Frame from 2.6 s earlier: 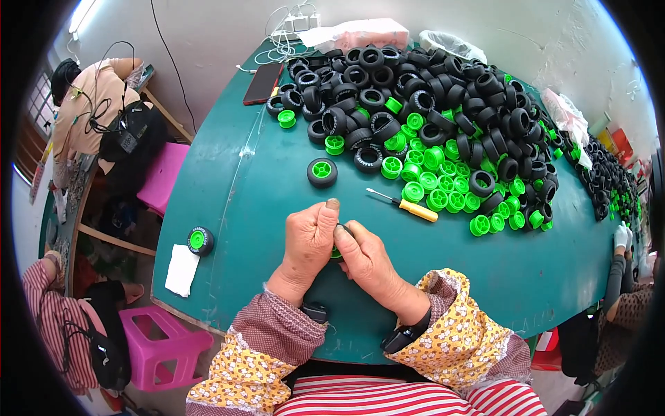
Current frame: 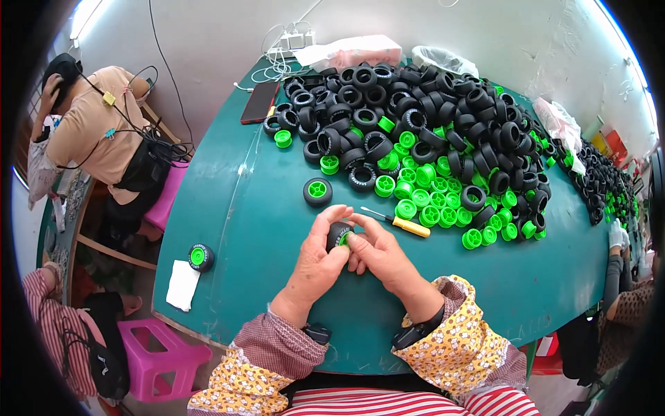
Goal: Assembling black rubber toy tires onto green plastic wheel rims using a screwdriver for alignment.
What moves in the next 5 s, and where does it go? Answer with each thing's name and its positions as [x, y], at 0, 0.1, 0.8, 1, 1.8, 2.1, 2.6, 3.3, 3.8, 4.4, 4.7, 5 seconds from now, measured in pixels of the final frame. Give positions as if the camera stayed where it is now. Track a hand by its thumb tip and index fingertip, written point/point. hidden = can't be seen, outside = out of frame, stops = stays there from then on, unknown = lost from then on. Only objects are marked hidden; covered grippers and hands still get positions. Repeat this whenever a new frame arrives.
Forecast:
black toy tire on green rim: [341, 238] [344, 236] [340, 246] [336, 241] [342, 242] [344, 238] [353, 235] [345, 250] [345, 252] [347, 247] [350, 239] [344, 251]
left hand: [340, 245]/[340, 206] [346, 244]/[345, 207] [344, 237]/[340, 231] [333, 232]/[338, 228] [345, 236]/[341, 227] [349, 236]/[346, 232] [367, 251]/[361, 238] [354, 258]/[349, 231] [354, 264]/[356, 239] [354, 256]/[344, 250] [360, 248]/[356, 237] [348, 259]/[348, 250]
right hand: [349, 237]/[345, 218] [351, 237]/[346, 220] [349, 243]/[345, 231] [346, 241]/[344, 226] [353, 239]/[348, 221] [358, 235]/[350, 223] [364, 224]/[351, 220] [352, 243]/[346, 226] [352, 244]/[347, 230] [353, 239]/[350, 225] [361, 230]/[348, 224] [347, 243]/[346, 230]

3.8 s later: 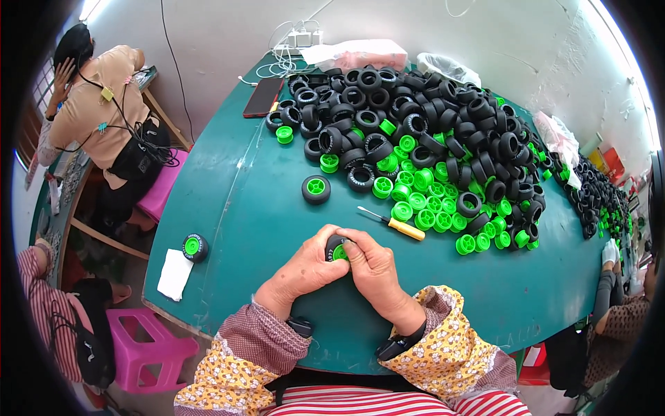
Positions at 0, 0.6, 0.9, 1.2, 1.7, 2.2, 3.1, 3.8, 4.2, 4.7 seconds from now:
black toy tire on green rim: [339, 251] [340, 246] [344, 238] [337, 250] [338, 247] [338, 249] [337, 247] [340, 241] [334, 239] [326, 234]
left hand: [347, 263]/[350, 238] [347, 256]/[337, 249] [353, 248]/[350, 236] [341, 258]/[341, 249] [342, 255]/[343, 250] [343, 260]/[341, 246] [346, 253]/[339, 246] [352, 250]/[343, 240] [334, 220]/[333, 224] [316, 211]/[320, 225]
right hand: [346, 243]/[342, 229] [347, 238]/[344, 224] [356, 230]/[343, 223] [341, 242]/[341, 229] [343, 239]/[339, 233] [340, 241]/[338, 234] [339, 239]/[336, 233] [347, 233]/[342, 240] [335, 235]/[335, 239] [331, 231]/[329, 240]

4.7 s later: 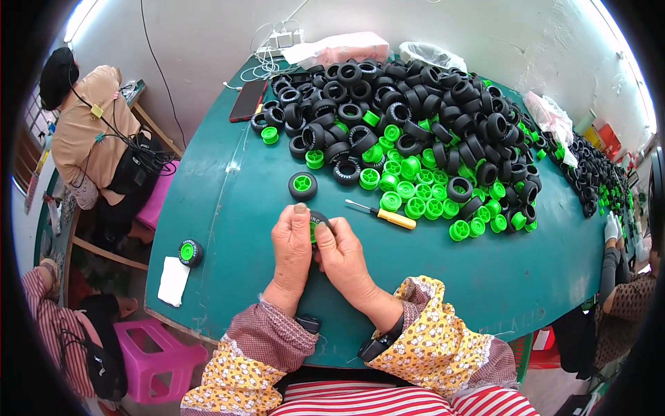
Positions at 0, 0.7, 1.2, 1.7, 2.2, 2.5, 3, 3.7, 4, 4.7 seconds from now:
black toy tire on green rim: [316, 229] [321, 233] [330, 226] [332, 243] [323, 241] [332, 248] [336, 240] [327, 245] [333, 245] [338, 237]
left hand: [305, 207]/[310, 220] [309, 205]/[314, 224] [305, 203]/[318, 223] [329, 211]/[322, 224] [317, 225]/[316, 228] [338, 250]/[346, 242] [343, 250]/[349, 241] [328, 245]/[338, 242] [334, 250]/[345, 248] [335, 239]/[344, 239]
right hand: [321, 225]/[320, 235] [322, 226]/[322, 237] [342, 221]/[329, 233] [335, 225]/[332, 240] [316, 251]/[328, 216] [318, 261]/[338, 222] [323, 255]/[330, 230] [315, 266]/[328, 228] [321, 263]/[328, 230] [321, 256]/[335, 226]

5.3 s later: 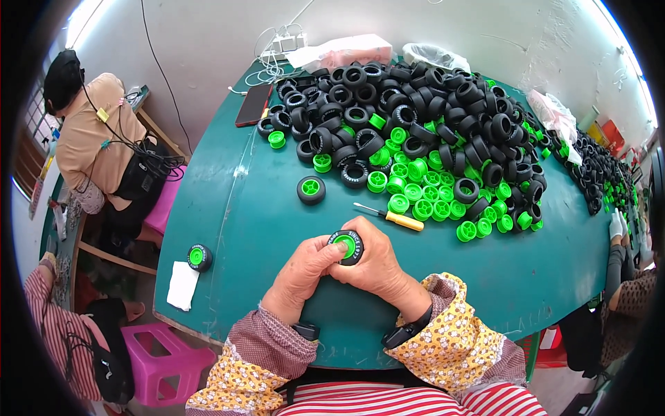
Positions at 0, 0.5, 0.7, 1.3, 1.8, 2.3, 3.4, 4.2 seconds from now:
black toy tire on green rim: [345, 248] [341, 249] [344, 244] [335, 261] [335, 256] [334, 257] [331, 262] [327, 245]
left hand: [343, 245]/[352, 247] [343, 242]/[353, 243] [339, 240]/[353, 247] [331, 263]/[342, 263] [328, 235]/[342, 232] [314, 222]/[338, 227] [330, 242]/[325, 233] [305, 217]/[319, 222]
right hand: [329, 263]/[343, 235] [327, 262]/[340, 232] [328, 263]/[340, 225] [320, 288]/[317, 249] [317, 274]/[324, 239] [317, 279]/[321, 242] [306, 290]/[316, 245] [310, 269]/[324, 226]

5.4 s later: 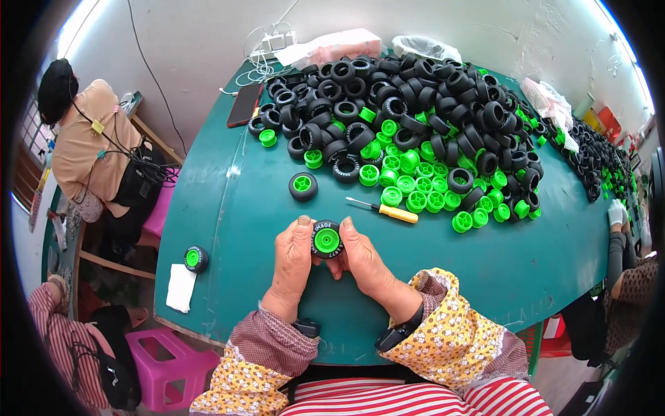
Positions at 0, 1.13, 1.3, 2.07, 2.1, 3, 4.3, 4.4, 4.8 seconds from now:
black toy tire on green rim: [326, 239] [313, 233] [306, 240] [312, 246] [314, 247] [317, 252] [314, 259] [316, 259] [313, 253]
left hand: [303, 217]/[322, 234] [309, 218]/[320, 217] [297, 221]/[311, 216] [286, 210]/[323, 224] [285, 209]/[322, 224] [302, 219]/[327, 237] [304, 218]/[330, 244] [308, 221]/[332, 247] [296, 216]/[326, 236]
right hand: [349, 218]/[324, 253] [320, 246]/[325, 229] [318, 251]/[316, 234] [322, 252]/[322, 245] [323, 251]/[322, 244] [317, 257]/[323, 255] [325, 272]/[330, 265] [325, 272]/[331, 265] [320, 263]/[321, 264]

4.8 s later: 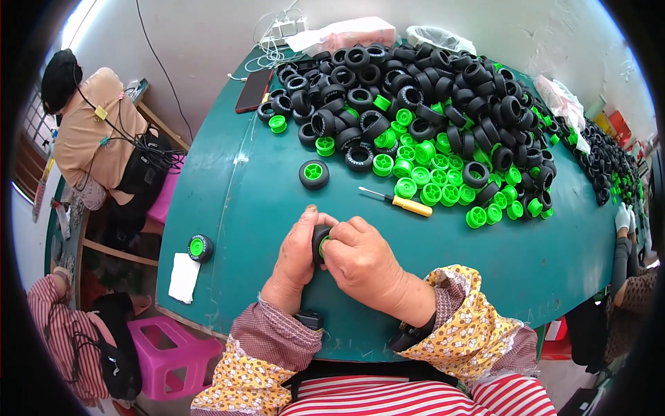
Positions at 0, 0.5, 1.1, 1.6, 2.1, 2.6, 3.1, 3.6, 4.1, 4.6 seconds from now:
black toy tire on green rim: [324, 243] [326, 241] [320, 228] [340, 233] [350, 233] [345, 236] [361, 239] [521, 356] hidden hidden
left hand: [308, 204]/[337, 226] [305, 204]/[336, 225] [301, 205]/[325, 207] [343, 224]/[341, 212] [353, 229]/[344, 217] [345, 236]/[340, 228] [349, 226]/[350, 223] [321, 208]/[326, 211] [325, 219]/[329, 223] [348, 218]/[347, 223]
right hand: [331, 254]/[333, 255] [333, 250]/[336, 250] [330, 250]/[329, 224] [354, 227]/[345, 221] [355, 229]/[352, 219] [354, 231]/[353, 220] [370, 233]/[366, 223] [529, 350]/[523, 349] [512, 260]/[507, 254] [389, 238]/[387, 235]

